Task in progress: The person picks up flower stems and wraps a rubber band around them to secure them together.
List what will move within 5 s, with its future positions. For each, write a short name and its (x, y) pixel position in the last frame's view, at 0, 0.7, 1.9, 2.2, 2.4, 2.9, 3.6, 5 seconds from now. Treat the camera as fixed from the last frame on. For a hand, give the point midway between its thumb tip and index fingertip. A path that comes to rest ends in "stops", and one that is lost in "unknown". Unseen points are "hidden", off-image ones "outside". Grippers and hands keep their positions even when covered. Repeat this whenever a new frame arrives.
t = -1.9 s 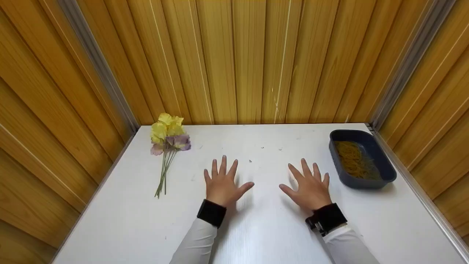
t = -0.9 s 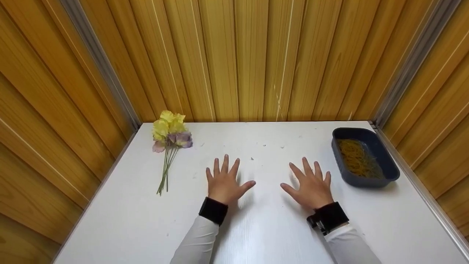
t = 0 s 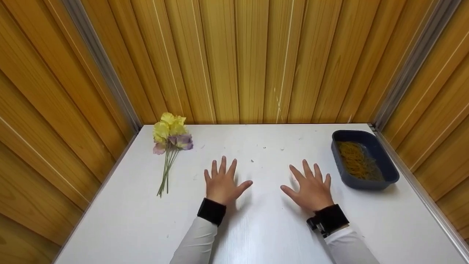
bunch of yellow and purple flowers: (171, 144) (171, 144) hidden hidden hidden (175, 123) (224, 111) (210, 136)
left hand: (246, 173) (188, 154) unknown
right hand: (290, 179) (275, 189) (265, 203) (265, 201) (268, 200) (269, 189) (248, 167) (256, 185)

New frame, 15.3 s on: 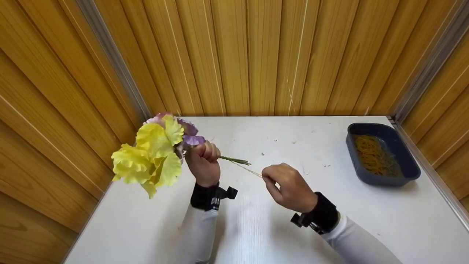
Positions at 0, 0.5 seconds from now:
bunch of yellow and purple flowers: (176, 150) (193, 134)
yellow rubber band: (245, 168) (259, 170)
right hand: (269, 180) (283, 157)

